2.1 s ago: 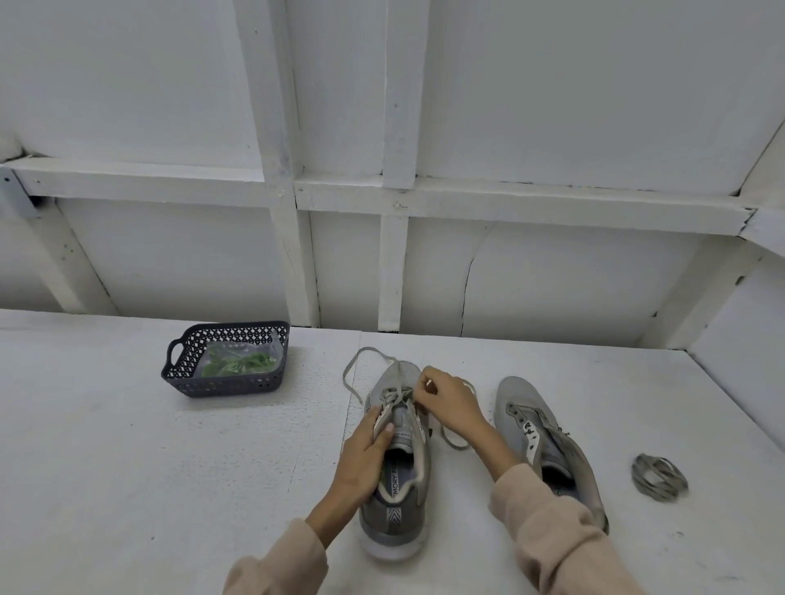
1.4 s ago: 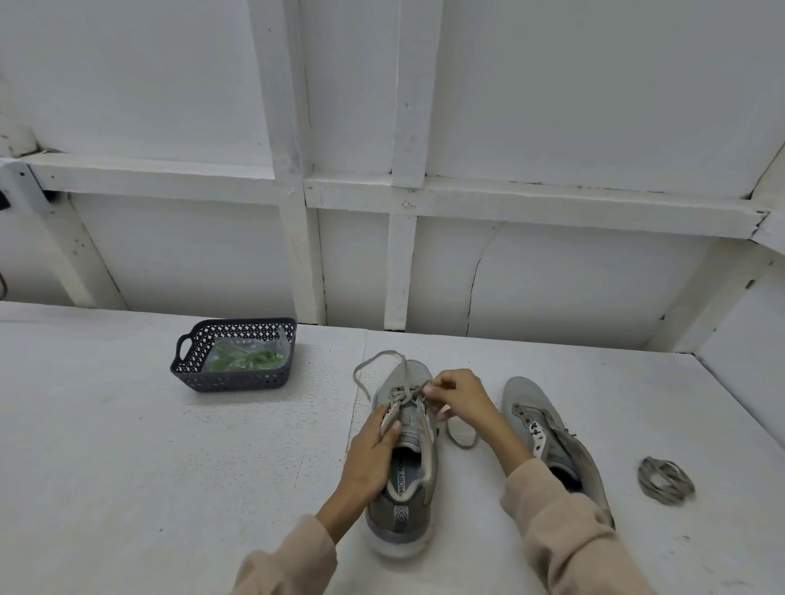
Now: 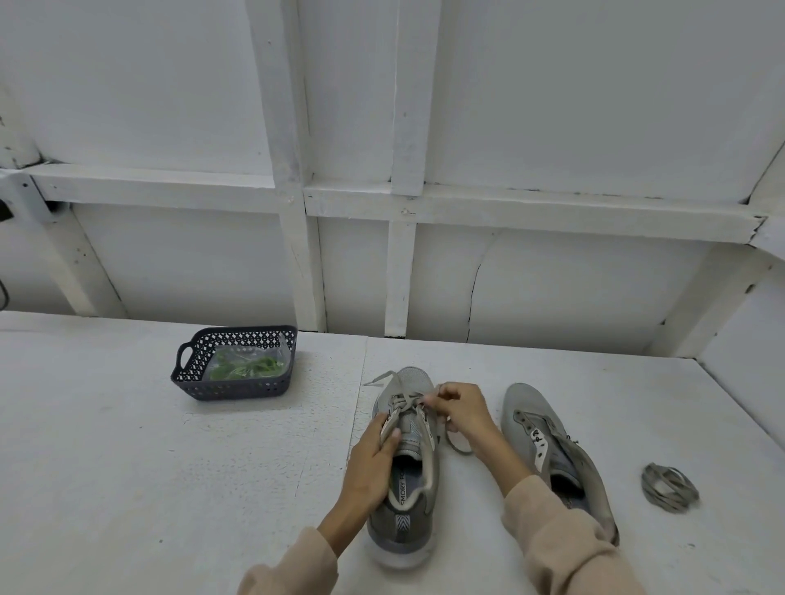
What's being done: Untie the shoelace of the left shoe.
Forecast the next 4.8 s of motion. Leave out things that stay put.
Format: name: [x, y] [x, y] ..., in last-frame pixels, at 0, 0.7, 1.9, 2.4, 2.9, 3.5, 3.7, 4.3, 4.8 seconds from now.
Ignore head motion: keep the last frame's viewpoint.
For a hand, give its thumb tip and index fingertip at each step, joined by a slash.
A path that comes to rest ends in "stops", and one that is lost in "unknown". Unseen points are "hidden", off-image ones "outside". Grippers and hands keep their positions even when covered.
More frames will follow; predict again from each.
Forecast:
left hand: [397, 428]/[391, 410] [395, 428]/[388, 409] [396, 399]/[394, 399] [395, 400]/[392, 401] [395, 392]/[388, 400] [391, 375]/[379, 388] [388, 387]/[384, 396] [401, 396]/[387, 408] [380, 368]/[374, 378]
right hand: [424, 395]/[432, 404] [419, 404]/[427, 409] [409, 437]/[431, 404] stops

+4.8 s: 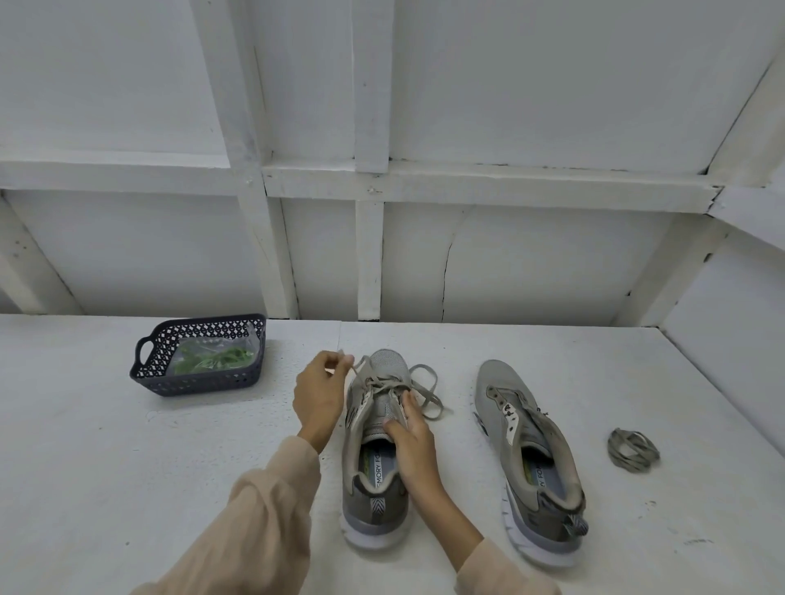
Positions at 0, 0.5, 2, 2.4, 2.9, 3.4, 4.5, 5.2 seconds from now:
grey shoelace: [395, 384] [391, 381] [384, 374] [382, 374] [386, 374] [388, 374] [395, 378] [404, 377]
left hand: [351, 353]/[347, 363] [377, 383]/[365, 392] [377, 411]/[378, 392] [370, 407]/[363, 381] stops
right hand: [386, 422]/[404, 391] [383, 419]/[404, 390] [395, 380]/[390, 377] [398, 367]/[401, 373] [401, 372]/[404, 374] [396, 380]/[401, 381] [400, 376]/[409, 382] [408, 367]/[414, 375]

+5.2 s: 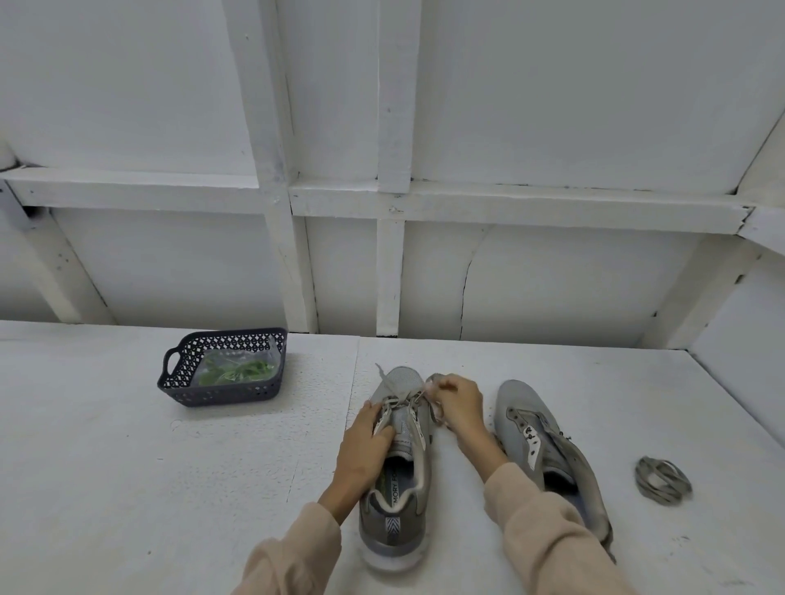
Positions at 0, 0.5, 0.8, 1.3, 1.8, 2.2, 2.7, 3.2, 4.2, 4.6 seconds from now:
grey shoelace: [422, 395] [430, 395] [429, 392] [424, 397] [437, 393] [441, 397] [438, 397] [439, 398] [434, 396] [430, 394]
left hand: [394, 425]/[384, 402] [394, 425]/[382, 399] [391, 428]/[384, 399] [391, 428]/[384, 400] [382, 396]/[389, 413] [384, 402]/[387, 401] [379, 379]/[378, 384] [386, 392]/[379, 391] [378, 376]/[373, 384] [374, 368]/[369, 378]
right hand: [426, 385]/[432, 394] [439, 378]/[443, 381] [439, 384]/[439, 388] [414, 393]/[423, 392] [431, 392]/[440, 383] [396, 418]/[412, 395] [402, 424]/[414, 397] [405, 427]/[415, 400] [403, 412]/[416, 397] [403, 414]/[415, 398]

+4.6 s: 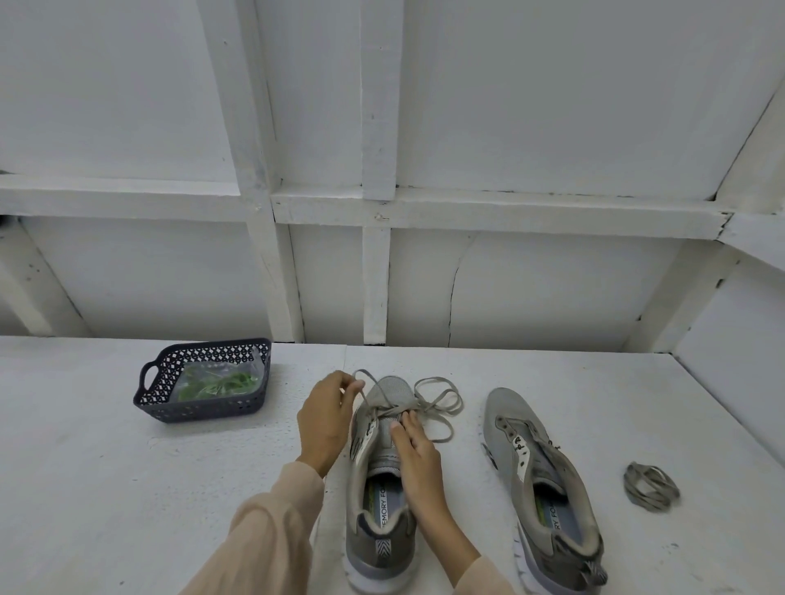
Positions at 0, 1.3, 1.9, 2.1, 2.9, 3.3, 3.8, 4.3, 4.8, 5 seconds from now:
grey shoelace: [418, 405] [411, 402] [410, 399] [410, 402] [410, 393] [404, 391] stops
left hand: [360, 379]/[355, 389] [379, 386]/[365, 400] [361, 374]/[355, 389] [378, 403]/[366, 414] [368, 395]/[345, 393] [391, 439]/[377, 401] [377, 443]/[381, 405] stops
right hand: [391, 426]/[404, 408] [391, 426]/[402, 409] [390, 424]/[403, 408] [390, 425]/[403, 409] [408, 411]/[396, 405] [404, 408]/[397, 401] [409, 388]/[409, 394] [409, 402]/[407, 401] [414, 401]/[419, 408] [407, 392]/[415, 398]

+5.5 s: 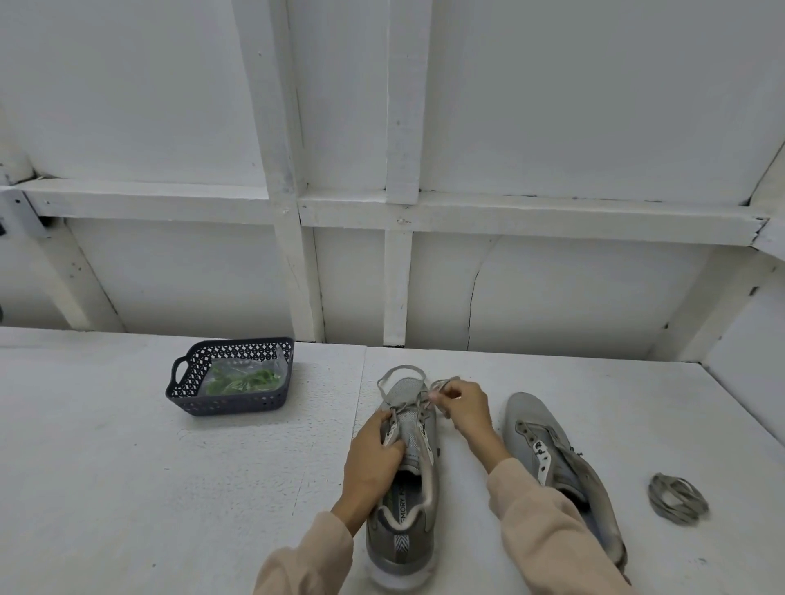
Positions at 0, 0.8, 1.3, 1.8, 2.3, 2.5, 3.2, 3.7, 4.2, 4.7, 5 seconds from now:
grey shoelace: [426, 390] [438, 394] [442, 389] [443, 389] [442, 389] [448, 388] [452, 393] [451, 399] [446, 399] stops
left hand: [399, 440]/[399, 407] [400, 440]/[400, 409] [400, 441]/[402, 411] [398, 441]/[399, 411] [401, 441]/[398, 411] [399, 443]/[398, 410] [401, 440]/[400, 411] [385, 402]/[387, 404] [393, 401]/[386, 406] [387, 388]/[384, 396] [398, 398]/[387, 407]
right hand: [429, 394]/[440, 404] [446, 385]/[450, 394] [437, 379]/[446, 391] [422, 403]/[443, 399] [421, 408]/[440, 394] [443, 388]/[463, 381] [457, 391]/[468, 383] [397, 418]/[423, 397] [397, 426]/[422, 401] stops

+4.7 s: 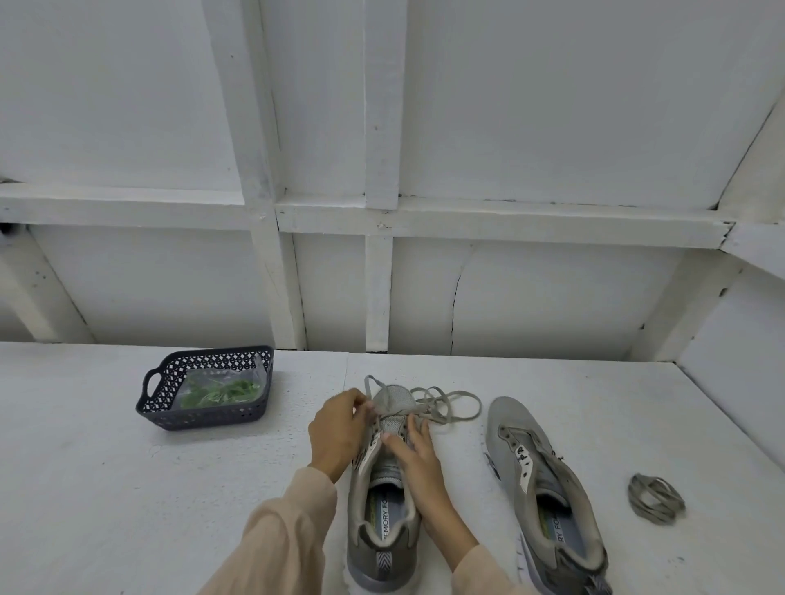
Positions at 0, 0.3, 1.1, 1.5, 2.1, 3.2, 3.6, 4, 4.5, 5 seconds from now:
grey shoelace: [428, 405] [424, 406] [423, 406] [422, 406] [421, 400] [421, 395] [417, 390] [396, 416] [384, 440] [385, 441]
left hand: [369, 396]/[366, 404] [380, 406]/[370, 416] [379, 406]/[368, 415] [387, 408]/[373, 416] [354, 373]/[354, 381] [370, 362]/[374, 368] [380, 383]/[394, 380] [375, 359]/[391, 335] [423, 409]/[455, 418] [416, 399]/[445, 397]
right hand: [383, 436]/[407, 412] [382, 436]/[406, 409] [381, 437]/[406, 411] [381, 434]/[406, 410] [382, 434]/[406, 409] [386, 419]/[411, 397] [370, 407]/[367, 402] [379, 480]/[378, 479] [406, 386]/[409, 389] [387, 462]/[384, 461]

